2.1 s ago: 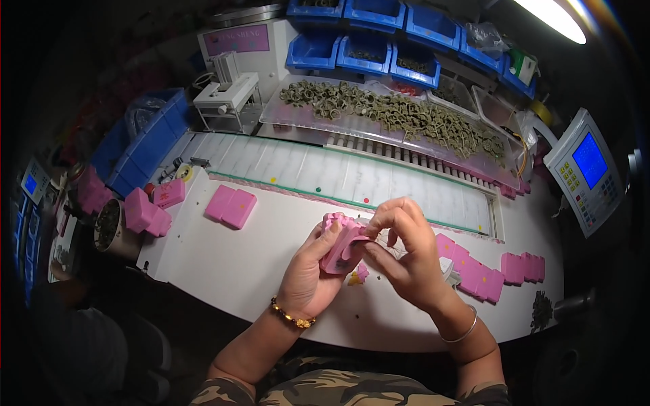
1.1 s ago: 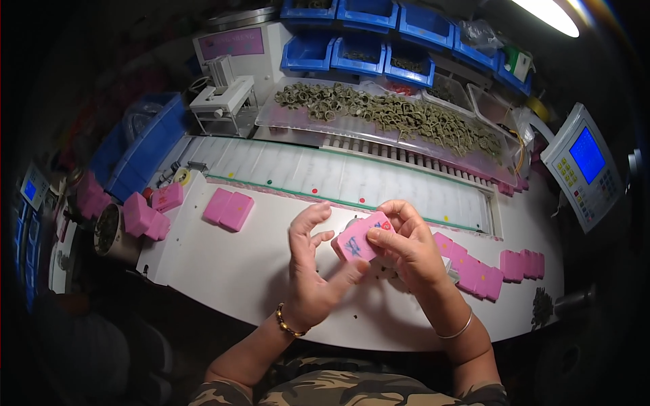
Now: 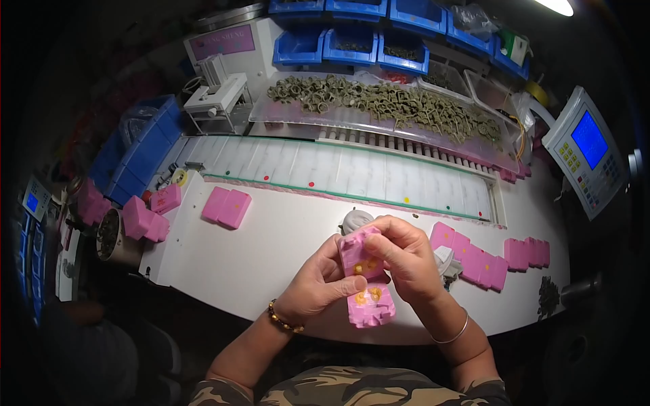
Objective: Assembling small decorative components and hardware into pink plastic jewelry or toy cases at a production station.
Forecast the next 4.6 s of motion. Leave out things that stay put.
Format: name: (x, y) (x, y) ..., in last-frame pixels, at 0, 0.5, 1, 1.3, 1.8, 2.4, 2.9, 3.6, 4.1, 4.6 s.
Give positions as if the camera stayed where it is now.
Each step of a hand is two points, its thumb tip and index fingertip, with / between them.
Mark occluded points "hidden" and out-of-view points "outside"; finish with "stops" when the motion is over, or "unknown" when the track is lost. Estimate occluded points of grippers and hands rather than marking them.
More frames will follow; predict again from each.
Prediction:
pink rubber mold with blue markings: (366, 276) (346, 266) (282, 257) (282, 262) (314, 280) (284, 287) (282, 295) (314, 286) (344, 274) (320, 263)
small pink and yellow mold insert: (349, 270) (349, 270) (349, 270) (345, 271) (340, 272) (319, 282) (318, 287) hidden hidden hidden
left hand: (361, 275)/(365, 237) (347, 260)/(364, 234) (265, 207)/(299, 229) (264, 215)/(298, 237) (305, 234)/(334, 251) (315, 311)/(288, 274) (310, 337)/(284, 285) (365, 339)/(297, 312) (344, 271)/(342, 253) (322, 246)/(331, 239)
right hand: (367, 239)/(359, 236) (346, 257)/(356, 218) (361, 262)/(369, 240) (356, 271)/(359, 262) (360, 264)/(365, 258) (336, 278)/(347, 276) (332, 279)/(345, 275) (330, 278)/(330, 258) (358, 261)/(348, 243) (367, 250)/(352, 234)

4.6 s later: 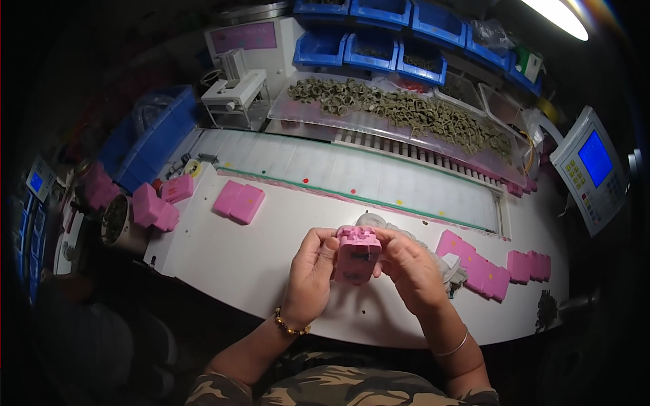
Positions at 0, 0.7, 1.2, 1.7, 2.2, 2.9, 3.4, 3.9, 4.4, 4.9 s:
pink rubber mold with blue markings: (356, 256) (372, 233) (305, 148) (230, 136) stops
pink rubber mold: (247, 204) (247, 204) (247, 204) (251, 211) (360, 268) (375, 241) (370, 275) (362, 278) (343, 280) (359, 305)
olive wax ring: hidden hidden hidden hidden hidden (377, 242) (367, 265) (361, 262) (378, 257) (373, 257)
left hand: (336, 245)/(344, 239) (366, 264)/(349, 235) (314, 160)/(300, 149) (263, 224)/(241, 205) (365, 296)/(370, 235) (376, 271)/(355, 227) (349, 232)/(368, 242) (350, 223)/(364, 242) (325, 221)/(350, 239) (368, 266)/(376, 262)
right hand: (380, 251)/(366, 235) (375, 245)/(383, 236) (373, 252)/(370, 232) (376, 266)/(371, 250) (357, 292)/(365, 247) (386, 253)/(394, 212) (371, 280)/(371, 233) (367, 268)/(377, 254) (384, 274)/(391, 273) (377, 277)/(388, 274)

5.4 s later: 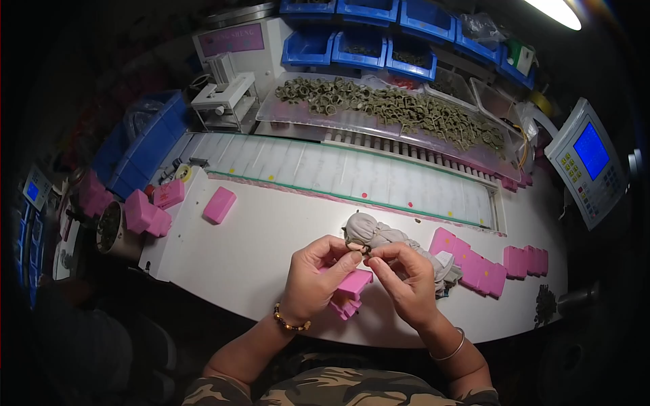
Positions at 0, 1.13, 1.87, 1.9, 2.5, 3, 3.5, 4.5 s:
pink rubber mold: (348, 292) (239, 289) (106, 191) (111, 186) (339, 252) (306, 257) (349, 254) (326, 154)
gray cloth powder bundle: (399, 249) (399, 249) (385, 242) (388, 241) (389, 260) (399, 275) (413, 276) (413, 276)
olive wax ring: (359, 250) (283, 248) hidden hidden hidden hidden hidden hidden
left hand: (355, 258)/(357, 251) (270, 254)/(275, 245) (94, 157)/(110, 168) (99, 154)/(120, 162) (315, 198)/(354, 203) (300, 218)/(310, 203) (338, 236)/(341, 228) (329, 164)/(320, 155)
right hand: (372, 264)/(371, 258) (374, 271)/(383, 282) (394, 267)/(387, 225) (394, 265)/(385, 224) (381, 268)/(362, 240) (392, 287)/(366, 262) (368, 268)/(372, 234) (374, 268)/(378, 243)

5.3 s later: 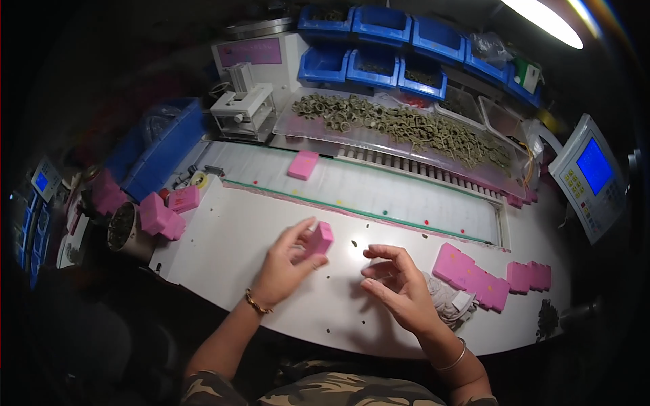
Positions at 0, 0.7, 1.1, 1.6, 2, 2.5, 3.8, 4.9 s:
pink rubber mold: (303, 164) (303, 164) (272, 153) (291, 174) (325, 251) (324, 253) (308, 159) (308, 159)
pink rubber mold: (318, 242) (389, 256) (435, 265) (461, 265) (540, 227) (577, 229) (437, 273) (381, 282)
olive wax ring: hidden (390, 255) (418, 263) (420, 266) (530, 227) (573, 229) (427, 276) (377, 281)
left hand: (319, 262)/(311, 221) (377, 291)/(369, 239) (287, 171)/(276, 151) (282, 183)/(277, 171) (303, 261)/(301, 246) (303, 265)/(301, 247) (374, 227)/(370, 216) (362, 241)/(372, 250)
right hand: (365, 287)/(372, 253) (401, 261)/(397, 232) (428, 262)/(418, 240) (427, 264)/(416, 243) (533, 226)/(532, 214) (577, 228)/(580, 223) (433, 271)/(429, 260) (375, 292)/(381, 281)

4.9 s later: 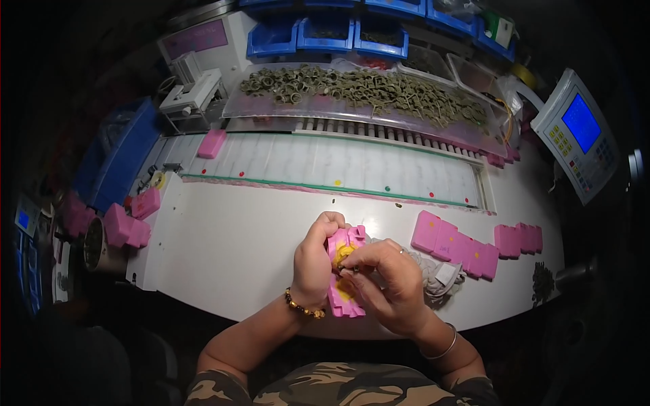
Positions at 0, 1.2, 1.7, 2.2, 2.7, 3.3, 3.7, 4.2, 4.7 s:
pink rubber mold: (346, 271) (343, 310) (159, 265) (76, 236) (284, 268) (280, 221) (325, 253) (385, 246) (290, 155)
gray cloth powder bundle: (414, 270) (414, 270) (387, 261) (380, 260) (405, 226) (398, 273) (416, 271) stops
olive wax ring: (346, 266) (353, 245) (142, 211) hidden hidden hidden hidden hidden hidden
left hand: (328, 222)/(341, 230) (351, 260)/(359, 253) (147, 227)/(148, 229) (48, 208)/(64, 206) (282, 196)/(326, 203) (251, 189)/(275, 180) (321, 212)/(337, 214) (360, 252)/(337, 221) (297, 167)/(284, 154)
right hand: (346, 279)/(351, 266) (368, 260)/(378, 267) (380, 262)/(381, 243) (386, 279)/(372, 243) (395, 253)/(370, 220) (386, 285)/(363, 259) (368, 270)/(373, 219) (388, 239)/(399, 221) (484, 269)/(495, 236)

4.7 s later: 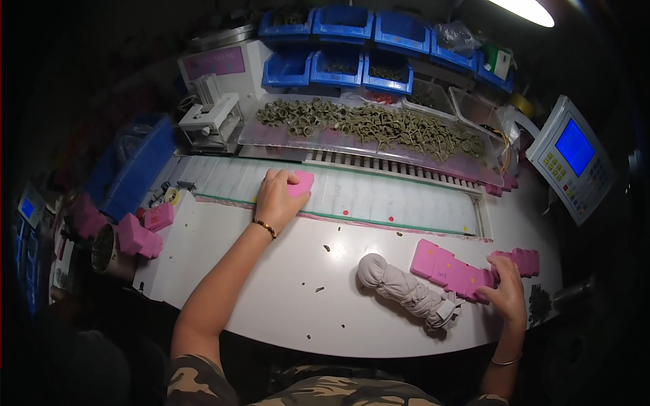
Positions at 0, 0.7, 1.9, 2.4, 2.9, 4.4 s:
pink rubber mold: (300, 184) (199, 165) stops
olive wax ring: hidden hidden hidden (357, 239) (351, 270) (318, 255)
pink rubber mold with yellow dot: (425, 258) (356, 234) (254, 235) stops
pink rubber mold with yellow dot and writing: (441, 266) (372, 240) (277, 236) stops
pink rubber mold: (457, 277) (389, 251) (299, 243) stops
pink rubber mold with yellow dot: (472, 283) (410, 258) (323, 244) stops
pink rubber mold: (485, 286) (428, 259) (362, 283) (370, 255) (354, 284) (307, 287)
left hand: (305, 194)/(293, 182) (356, 245)/(352, 234) (359, 306)/(379, 250) (359, 253)/(356, 224) (348, 236)/(352, 255) (313, 265)/(315, 258)
right hand: (478, 290)/(488, 259) (423, 279)/(430, 244) (369, 301)/(377, 263) (375, 281)/(390, 253) (362, 277)/(370, 257) (380, 267)/(387, 265)

